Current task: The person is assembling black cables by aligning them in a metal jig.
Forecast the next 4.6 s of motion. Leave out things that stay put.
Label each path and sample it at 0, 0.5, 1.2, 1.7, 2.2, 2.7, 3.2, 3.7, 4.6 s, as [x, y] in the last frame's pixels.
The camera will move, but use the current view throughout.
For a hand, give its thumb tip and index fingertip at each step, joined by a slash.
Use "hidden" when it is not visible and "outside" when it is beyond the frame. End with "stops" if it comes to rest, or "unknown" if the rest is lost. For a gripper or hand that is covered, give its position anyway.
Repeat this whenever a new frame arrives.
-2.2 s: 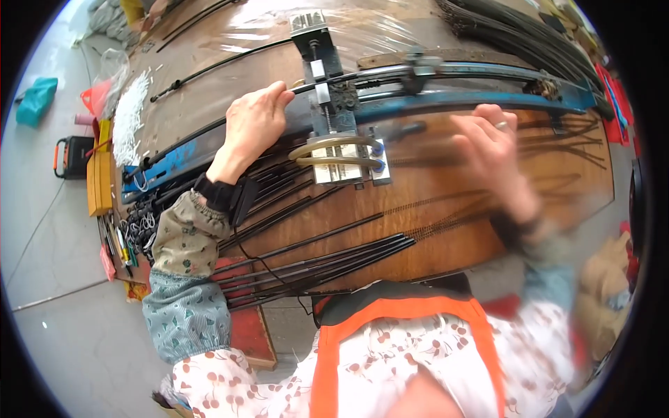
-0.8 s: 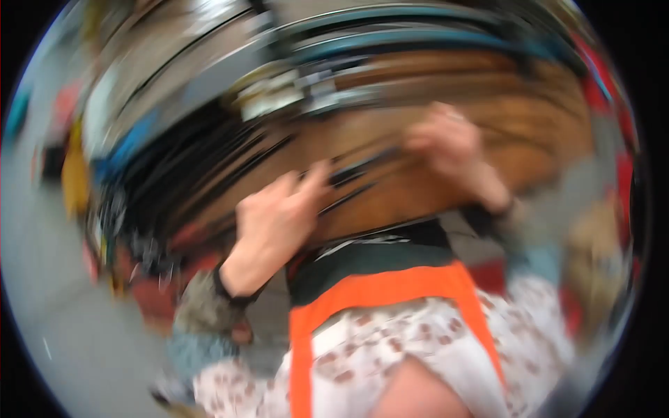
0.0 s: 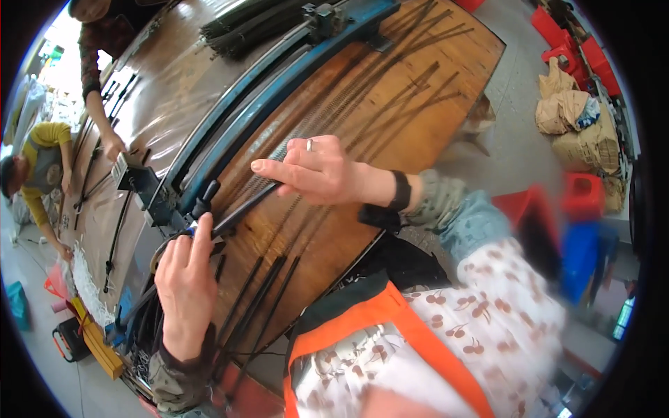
black cable with spring: [174, 266] [91, 331] [110, 351] [125, 277] [124, 276] [125, 267] [114, 265] hidden hidden
black cable with spring: [237, 303] [237, 303] [237, 303] [237, 303] [237, 303] [237, 303] [237, 303] [245, 316] [161, 236]
left hand: [186, 251]/[189, 218] [89, 319]/[80, 312] [117, 324]/[107, 315] [145, 228]/[142, 234] [149, 226]/[149, 224] [144, 227]/[144, 232] [133, 224]/[128, 226] [248, 321]/[235, 302] [177, 217]/[185, 181]
right hand: [285, 169]/[267, 151] [146, 192]/[143, 186] [183, 129]/[176, 131] [306, 31]/[307, 28] [308, 36]/[303, 32] [258, 159]/[234, 151] [248, 196]/[238, 182] [273, 250]/[253, 247] [272, 155]/[249, 112]

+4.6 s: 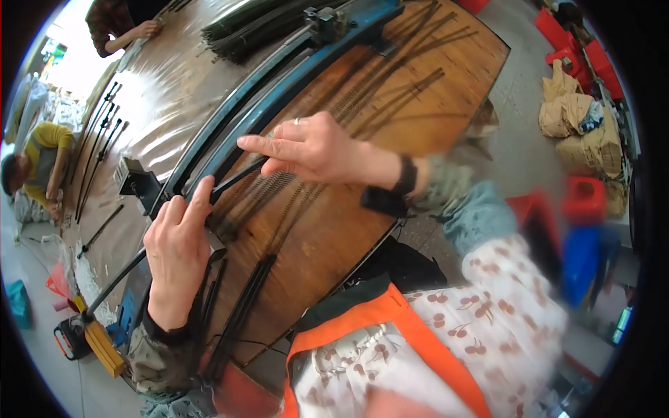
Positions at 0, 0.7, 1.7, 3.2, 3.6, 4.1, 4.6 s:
black cable with spring: [169, 234] [112, 352] [130, 274] [118, 273] hidden hidden hidden
black cable with spring: [253, 320] [253, 320] [253, 320] [253, 320] [229, 314] [166, 261] [86, 325]
left hand: [187, 215]/[195, 183] [102, 352]/[93, 344] [146, 233]/[148, 234] [161, 275]/[149, 269] [231, 309]/[221, 284] [174, 245]/[176, 215] [76, 332]/[70, 326]
right hand: [274, 159]/[252, 122] [140, 229]/[137, 221] [307, 41]/[309, 36] [306, 245]/[292, 245] [302, 200]/[296, 189] [264, 169]/[244, 150] [133, 217]/[130, 212]

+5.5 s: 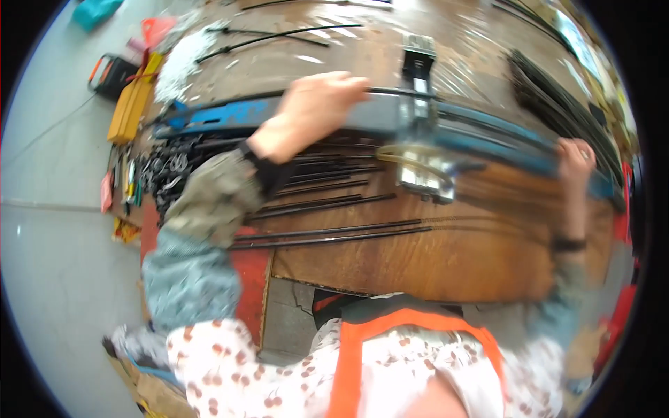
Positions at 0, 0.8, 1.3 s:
left hand: [355, 94]/[350, 89] [380, 101]/[369, 100] [378, 102]/[366, 102]
right hand: [561, 145]/[560, 141] [532, 168]/[531, 152] [474, 185]/[476, 171]

